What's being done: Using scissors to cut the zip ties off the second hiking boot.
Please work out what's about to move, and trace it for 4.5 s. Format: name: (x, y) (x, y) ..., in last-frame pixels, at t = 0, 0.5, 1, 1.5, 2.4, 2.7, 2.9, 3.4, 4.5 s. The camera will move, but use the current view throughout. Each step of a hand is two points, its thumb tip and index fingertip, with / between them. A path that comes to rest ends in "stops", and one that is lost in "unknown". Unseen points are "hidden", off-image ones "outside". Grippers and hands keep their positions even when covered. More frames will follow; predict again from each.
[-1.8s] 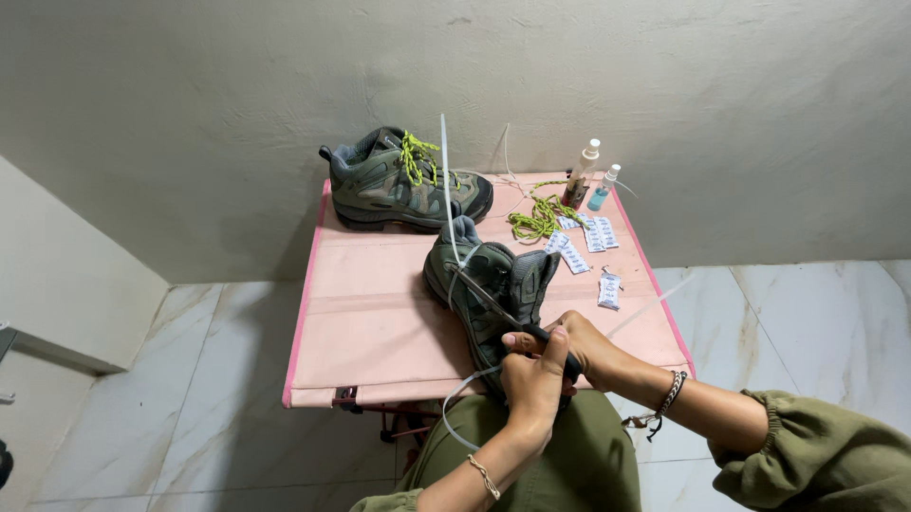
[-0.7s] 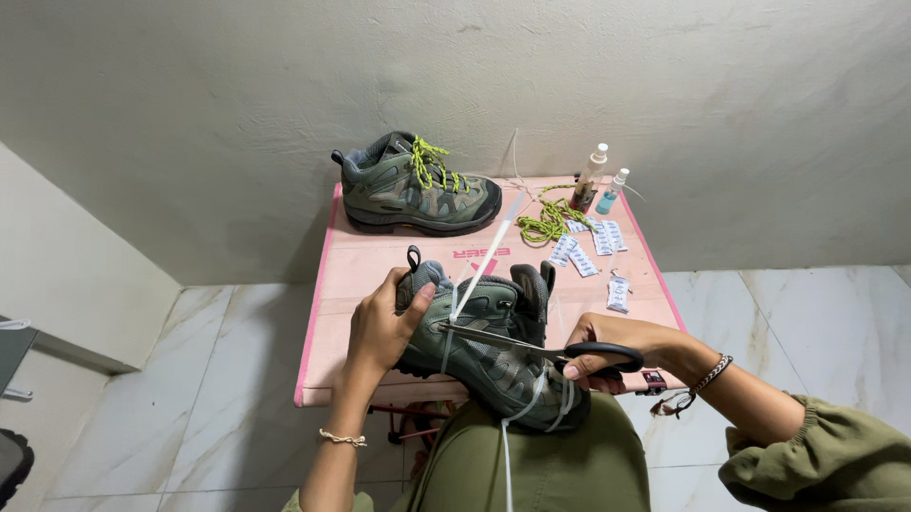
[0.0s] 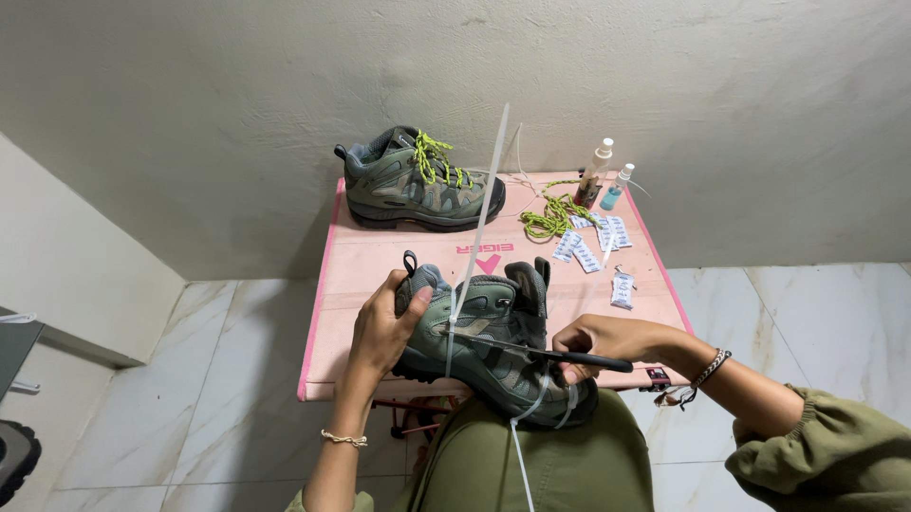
black-handled scissors: (541, 353) (546, 352) (540, 350) (543, 354) (544, 352) (543, 349) (541, 350) (524, 341) (549, 362)
white zip tie: (455, 313) (461, 326) (453, 325) (450, 320) (452, 320) (451, 320) (446, 319) (435, 249) (435, 249)
white zip tie: (572, 401) (580, 406) (579, 396) (579, 394) (581, 392) (581, 390) (582, 391) (570, 383) (570, 383)
left hand: (431, 301)/(421, 295) (440, 355)/(424, 297) (436, 354)/(415, 308) (435, 354)/(411, 304) (437, 352)/(415, 309) (437, 351)/(415, 312) (434, 350)/(410, 311) (550, 378)/(546, 365) (599, 349)/(573, 381)
right hand: (560, 392)/(573, 383) (581, 370)/(587, 386) (569, 381)/(573, 375) (558, 402)/(566, 369) (556, 392)/(567, 373) (555, 381)/(582, 366) (554, 380)/(581, 372) (529, 364)/(566, 362) (547, 382)/(580, 386)

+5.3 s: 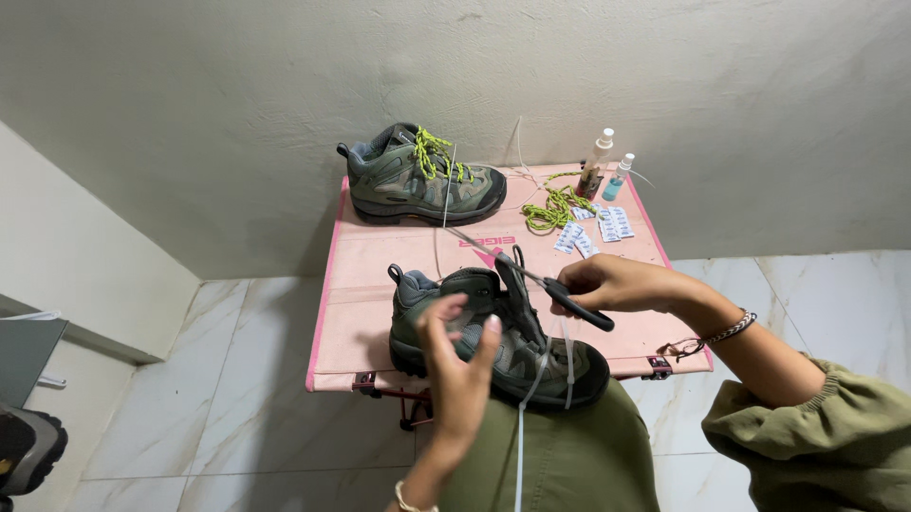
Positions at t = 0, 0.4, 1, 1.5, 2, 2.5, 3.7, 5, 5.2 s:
unlaced green hiking boot: (501, 346) (490, 342) (467, 366) (446, 362) (404, 318) (409, 319) (410, 311) (453, 322) (451, 320)
black-handled scissors: (538, 280) (553, 262) (545, 267) (545, 267) (545, 267) (545, 267) (539, 242) (580, 317) (598, 335)
white zip tie: (440, 245) (440, 245) (440, 245) (454, 223) (521, 82) (486, 104) (517, 193) stops
white zip tie: (522, 405) (521, 406) (521, 409) (509, 401) (459, 353) (458, 359) (460, 351) (487, 390) (493, 382)
white zip tie: (569, 370) (570, 367) (570, 386) (548, 373) (487, 313) (486, 318) (488, 312) (530, 350) (530, 350)
left hand: (493, 331)/(466, 307) (456, 315)/(422, 291) (428, 376)/(394, 344) (394, 373)/(364, 356) (356, 326)/(325, 321) (369, 325)/(331, 311) (364, 331)/(330, 316) (480, 362)/(468, 350) (502, 373)/(503, 358)
right hand: (556, 316)/(568, 325) (563, 296)/(580, 292) (476, 272)/(433, 251) (444, 252)/(456, 253) (543, 75)/(540, 62) (510, 128)/(504, 116) (553, 240)/(547, 240) (604, 352)/(595, 336) (649, 392)/(624, 373)

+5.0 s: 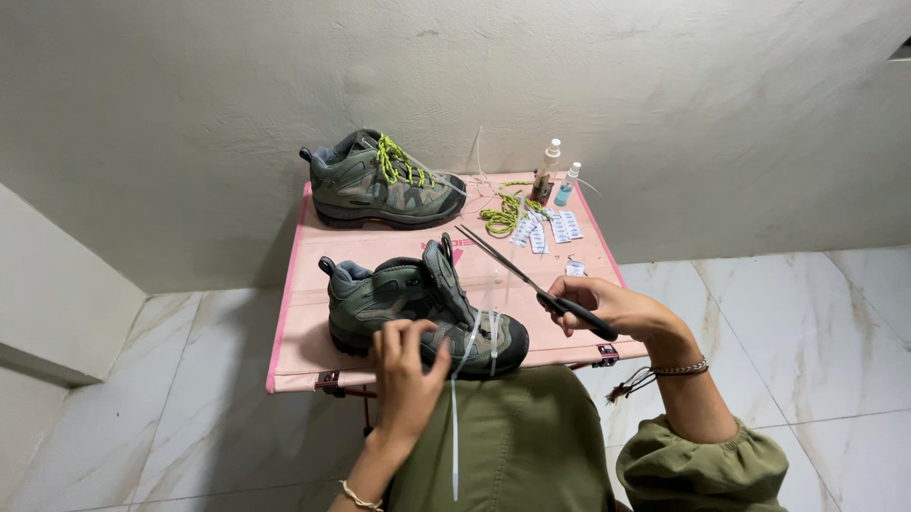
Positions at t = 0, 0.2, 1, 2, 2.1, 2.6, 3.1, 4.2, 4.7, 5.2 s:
unlaced green hiking boot: (420, 313) (418, 312) (413, 310) (419, 316) (418, 316) (417, 310) (414, 277) (419, 304) stops
black-handled scissors: (538, 289) (555, 301) (519, 276) (534, 342) (530, 330) (505, 311) (522, 288) (538, 272) (563, 309) (566, 299)
white zip tie: (454, 377) (460, 369) (465, 432) (468, 353) (467, 350) (454, 378) (457, 325) (463, 315) (460, 327) (463, 329)
white zip tie: (494, 338) (494, 338) (493, 327) (494, 344) (493, 344) (494, 343) (495, 292) (499, 303) stops
left hand: (447, 350)/(435, 339) (468, 361)/(469, 347) (504, 375)/(492, 355) (470, 406)/(504, 373) (468, 402)/(497, 365) (463, 383)/(463, 336) (457, 324)/(463, 291) (472, 343)/(471, 316) (473, 335)/(467, 334) (477, 337)/(469, 335)
right hand: (562, 334)/(554, 320) (601, 355)/(580, 347) (544, 328)/(508, 317) (558, 374)/(562, 369) (550, 362)/(552, 362) (515, 359)/(525, 326) (504, 325)/(528, 298) (553, 318)/(559, 303) (592, 342)/(606, 333) (587, 335)/(621, 322)

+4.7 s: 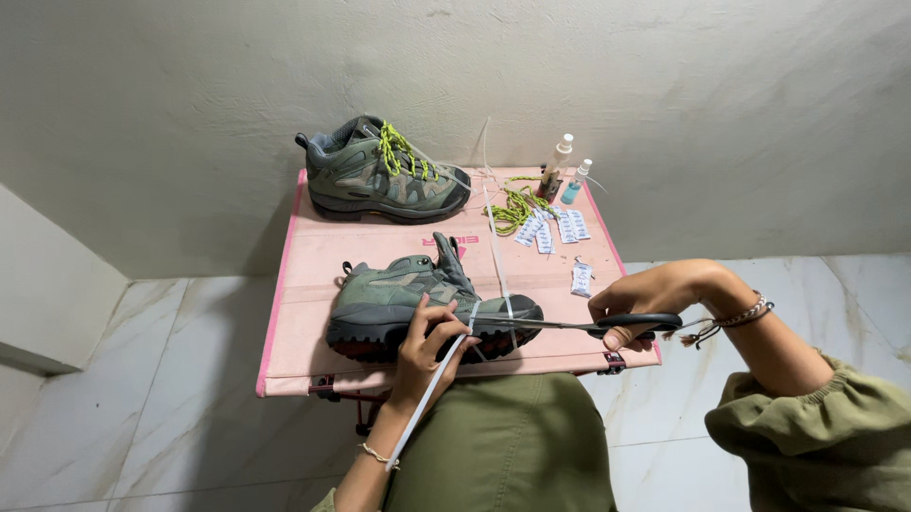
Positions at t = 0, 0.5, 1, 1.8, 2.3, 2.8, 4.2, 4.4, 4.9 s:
right hand: (605, 357)/(618, 346) (602, 350)/(636, 336) (594, 339)/(635, 339) (589, 337)/(613, 358) (591, 352)/(617, 340) (597, 345)/(627, 341) (594, 333)/(625, 335) (590, 333)/(626, 339) (588, 345)/(607, 329)

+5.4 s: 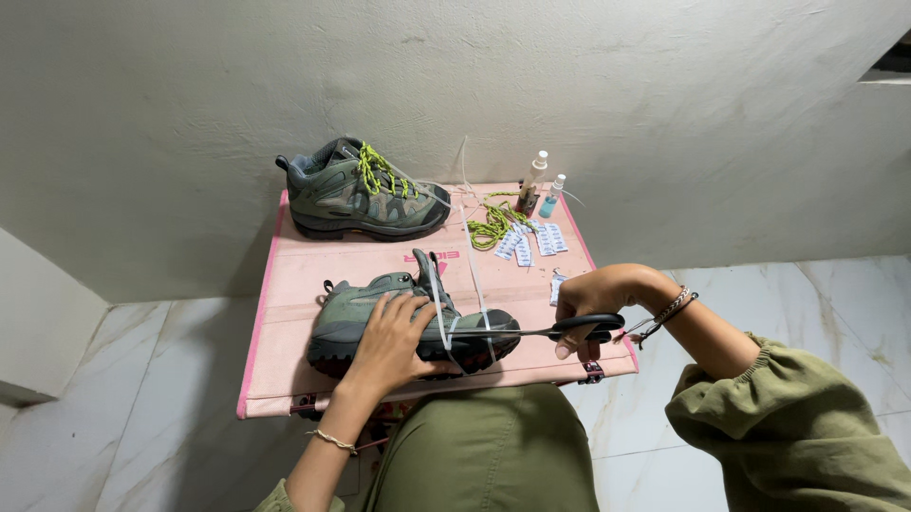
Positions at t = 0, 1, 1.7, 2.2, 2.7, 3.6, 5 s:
unlaced green hiking boot: (403, 327) (401, 329) (402, 330) (400, 332) (402, 330) (442, 308) (442, 308)
black-handled scissors: (541, 333) (533, 331) (533, 331) (532, 332) (530, 332) (538, 348) (522, 414)
white zip tie: (447, 341) (444, 344) (445, 348) (442, 351) (444, 351) (426, 384) (426, 384)
white zip tie: (485, 317) (482, 319) (482, 321) (482, 324) (485, 322) (475, 371) (475, 371)
left hand: (452, 377)/(444, 312) (448, 380)/(439, 322) (449, 377)/(439, 323) (453, 377)/(436, 326) (448, 380)/(437, 325) (556, 414)/(522, 396) (566, 418)/(560, 417)
right hand: (561, 371)/(580, 358) (547, 354)/(544, 344) (544, 358)/(551, 347) (540, 362)/(538, 348) (539, 355)/(549, 354) (543, 381)/(572, 358) (516, 451)/(545, 461)

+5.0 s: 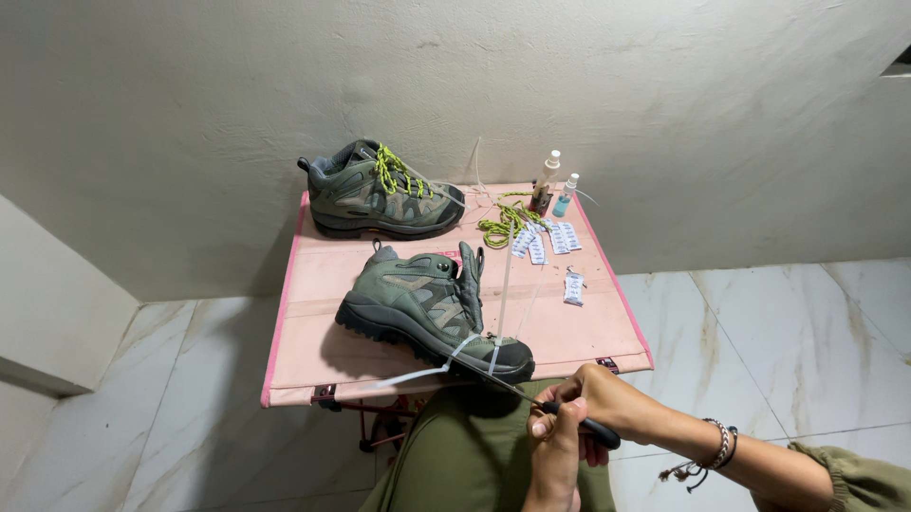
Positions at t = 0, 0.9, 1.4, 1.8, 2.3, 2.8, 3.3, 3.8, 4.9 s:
unlaced green hiking boot: (427, 313) (427, 313) (427, 313) (427, 313) (427, 313) (427, 313) (461, 295) (458, 289) (394, 322)
black-handled scissors: (537, 402) (516, 414) (502, 400) (507, 390) (505, 376) (500, 372) (508, 344) (496, 324) (504, 284)
white zip tie: (498, 341) (498, 341) (498, 341) (498, 341) (498, 341) (498, 341) (489, 345) (487, 345) (424, 385)
left hand: (580, 408)/(574, 408) (570, 428)/(540, 412) (554, 430)/(510, 402) (549, 398)/(552, 411) (543, 381)/(555, 406) (500, 364)/(519, 406) (452, 337)/(421, 345) (487, 331)/(424, 336) (401, 391)/(371, 366)
right hand: (531, 435)/(559, 446) (508, 455)/(550, 465) (494, 426)/(528, 437) (495, 415)/(516, 432) (489, 397)/(527, 433) (478, 391)/(500, 423) (495, 381)/(512, 369) (492, 371)/(512, 344) (521, 302)/(534, 296)

